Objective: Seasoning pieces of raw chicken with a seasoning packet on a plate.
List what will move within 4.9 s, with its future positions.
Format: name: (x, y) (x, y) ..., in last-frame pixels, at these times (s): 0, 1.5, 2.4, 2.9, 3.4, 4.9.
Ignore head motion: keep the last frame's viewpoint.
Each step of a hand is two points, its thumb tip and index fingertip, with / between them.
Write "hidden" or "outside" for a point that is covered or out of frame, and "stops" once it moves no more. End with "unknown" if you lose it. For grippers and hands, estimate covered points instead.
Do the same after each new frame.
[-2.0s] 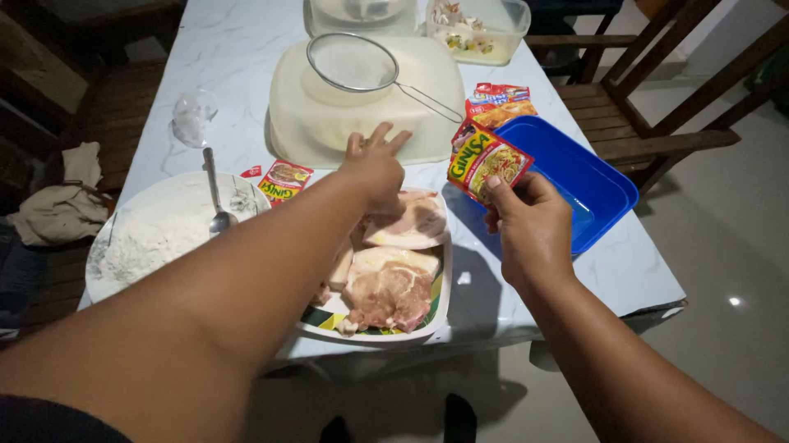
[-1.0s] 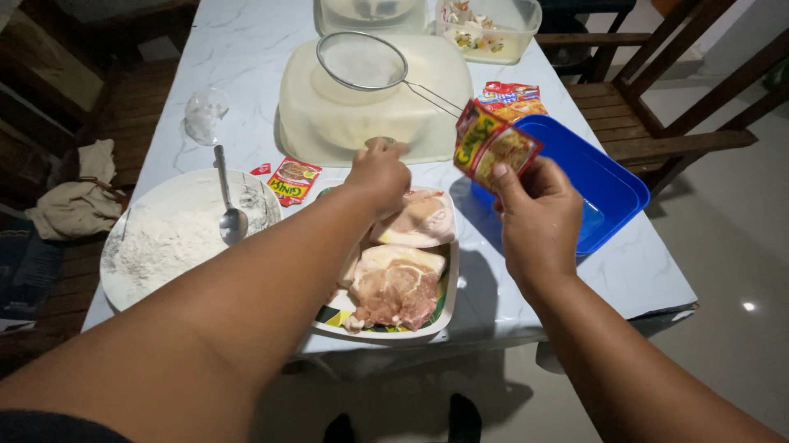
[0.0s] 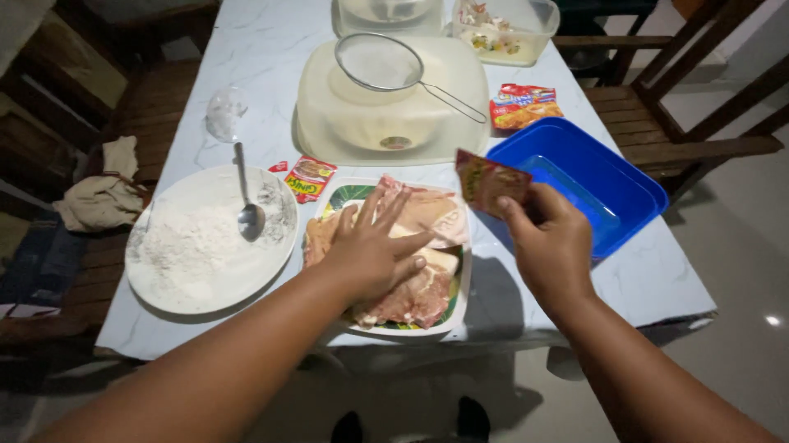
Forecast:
open red and yellow Ginisa seasoning packet: (492, 185) (428, 114) (423, 128) (438, 145) (488, 159) (460, 144)
left hand: (426, 266)/(432, 237) (380, 245)/(373, 225) (403, 233)/(396, 219) (385, 211)/(374, 190) (436, 237)/(432, 210) (405, 244)/(402, 222)
right hand: (504, 202)/(511, 196) (443, 138)/(448, 129) (433, 144)/(440, 140) (451, 159)/(459, 166) (499, 174)/(506, 174) (470, 163)/(476, 156)

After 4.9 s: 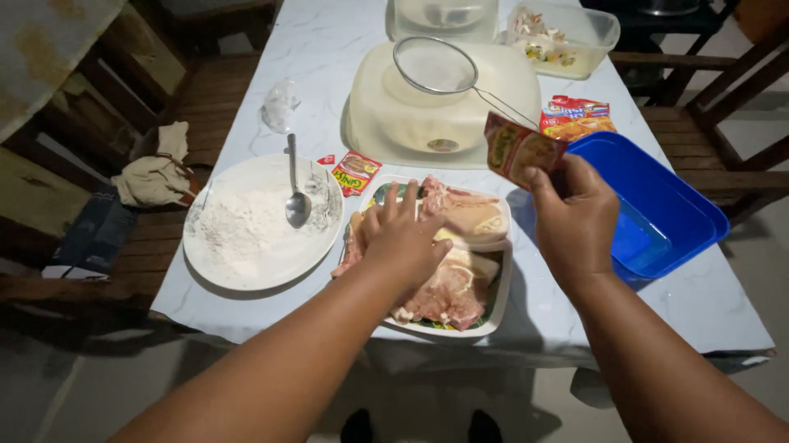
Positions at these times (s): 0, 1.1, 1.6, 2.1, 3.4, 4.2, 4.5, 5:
open red and yellow Ginisa seasoning packet: (523, 151) (502, 144) (565, 163) (526, 182) (568, 160) (490, 211) (530, 184) (589, 177)
pale pink raw meat slice with fat rim: (469, 213) (469, 213) (476, 221) (479, 220) (466, 250) (454, 252) (462, 247) (479, 233)
left hand: (452, 247)/(449, 225) (434, 220)/(426, 199) (447, 190)/(428, 189) (447, 204)/(431, 200) (431, 266)/(445, 248) (445, 272)/(420, 255) (457, 267)/(419, 244) (478, 250)/(465, 226)
right hand: (532, 171)/(537, 165) (509, 165)/(516, 158) (569, 189)/(574, 180) (537, 197)/(545, 193) (573, 181)/(567, 186) (509, 227)/(512, 220) (538, 204)/(537, 202) (594, 197)/(590, 196)

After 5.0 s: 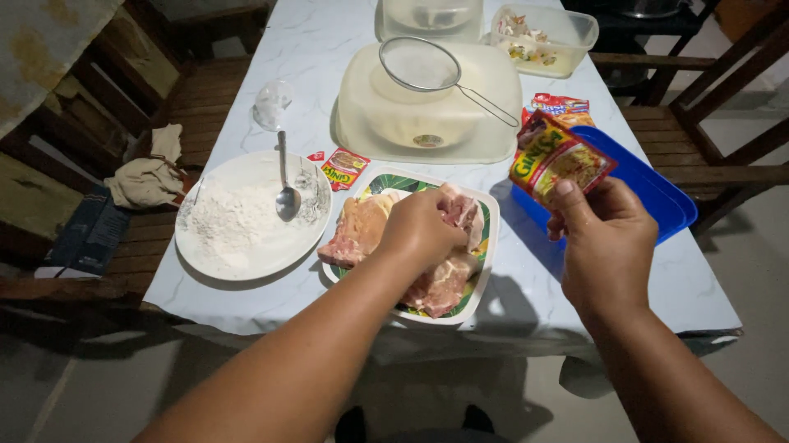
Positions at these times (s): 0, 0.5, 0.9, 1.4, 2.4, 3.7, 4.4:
open red and yellow Ginisa seasoning packet: (560, 162) (584, 161) (552, 159) (485, 191) (519, 184) (506, 185) (527, 185)
pale pink raw meat slice with fat rim: (460, 218) (490, 200) (446, 233) (429, 259) (444, 255) stops
left hand: (461, 237)/(449, 215) (476, 220)/(466, 191) (437, 229)/(433, 213) (404, 288)/(386, 266) (452, 298)/(438, 244) (463, 264)/(435, 218) (437, 258)/(440, 238)
right hand: (565, 181)/(561, 181) (587, 181)/(585, 183) (556, 181)/(553, 178) (501, 215)/(504, 215) (528, 217)/(530, 205) (515, 209)/(516, 204) (535, 212)/(537, 204)

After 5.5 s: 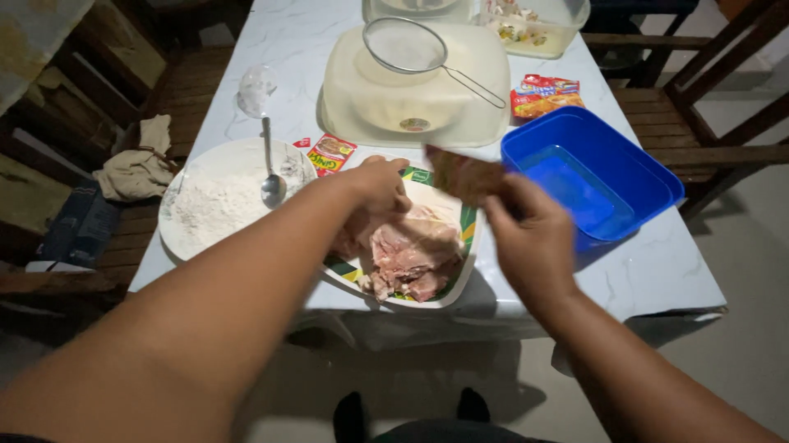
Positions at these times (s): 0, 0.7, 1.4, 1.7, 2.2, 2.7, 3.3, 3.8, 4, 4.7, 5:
open red and yellow Ginisa seasoning packet: (466, 176) (456, 173) (473, 178) (497, 170) (494, 162) (480, 186) (493, 196) (500, 192) (514, 180) (421, 216) (413, 216)
left hand: (401, 208)/(400, 205) (388, 218)/(389, 183) (390, 226)/(394, 210) (442, 243)/(423, 221) (420, 250)/(410, 219) (437, 273)/(426, 244) (410, 258)/(411, 218) (453, 257)/(453, 223) (429, 288)/(432, 263) (373, 291)/(370, 268) (377, 288)/(365, 267)
right hand: (489, 199)/(496, 182) (476, 196)/(482, 177) (492, 202)/(497, 184) (506, 195)/(506, 189) (506, 191)/(509, 179) (497, 209)/(500, 204) (513, 225)/(513, 206) (518, 222)/(520, 203) (523, 209)/(526, 194) (446, 245)/(449, 226) (440, 237)/(446, 217)

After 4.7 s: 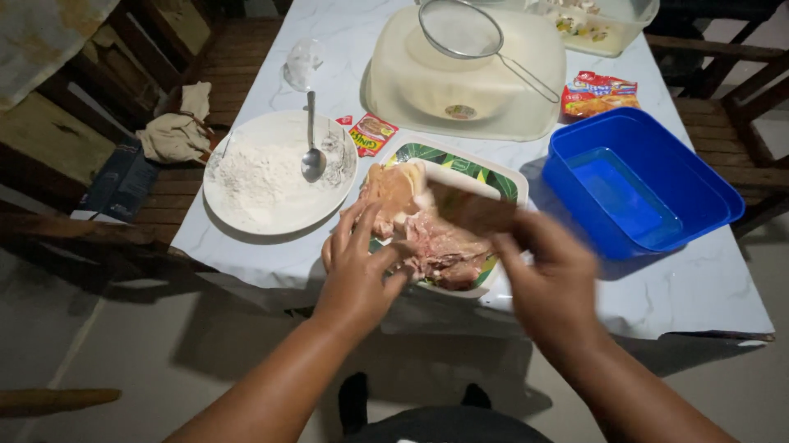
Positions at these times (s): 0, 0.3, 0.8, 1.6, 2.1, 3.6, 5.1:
open red and yellow Ginisa seasoning packet: (471, 208) (461, 207) (452, 195) (482, 210) (502, 208) (564, 160) (507, 193)
left hand: (408, 278)/(408, 255) (412, 276)/(403, 254) (411, 277)/(398, 261) (410, 274)/(409, 223) (412, 270)/(413, 225) (467, 276)/(453, 222) (460, 297)/(462, 253)
right hand: (494, 240)/(499, 222) (488, 232)/(496, 212) (476, 222)/(486, 205) (508, 235)/(518, 221) (524, 241)/(534, 222) (569, 194)/(573, 186) (531, 220)/(546, 204)

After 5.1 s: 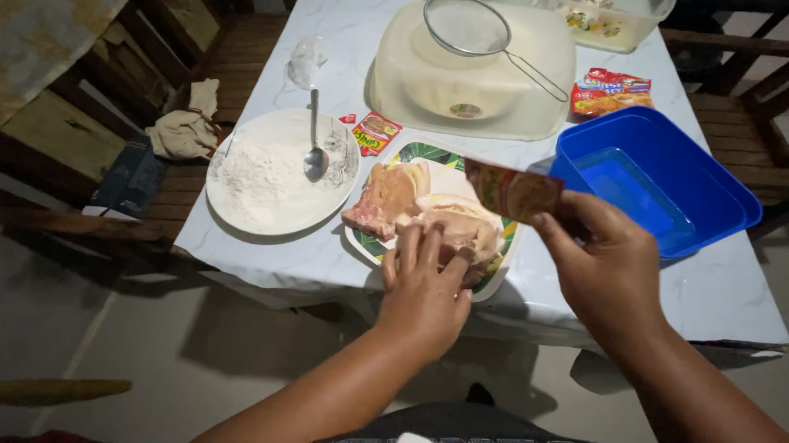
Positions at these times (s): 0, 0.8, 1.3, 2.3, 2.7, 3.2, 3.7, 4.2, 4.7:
open red and yellow Ginisa seasoning packet: (513, 192) (512, 193) (501, 195) (507, 183) (516, 173) (540, 156) (502, 163) (489, 182) (514, 151)
left hand: (465, 296)/(467, 252) (476, 296)/(483, 251) (476, 299)/(479, 250) (476, 293)/(469, 250) (474, 288)/(474, 253) (455, 271)/(455, 232) (446, 270)/(441, 240) (467, 269)/(465, 235) (418, 262)/(420, 235)
right hand: (537, 220)/(554, 203) (541, 219)/(557, 197) (535, 213)/(541, 192) (542, 201)/(549, 183) (552, 192)/(557, 174) (566, 179)/(567, 164) (538, 186)/(542, 162) (525, 190)/(529, 170) (544, 176)/(551, 153)

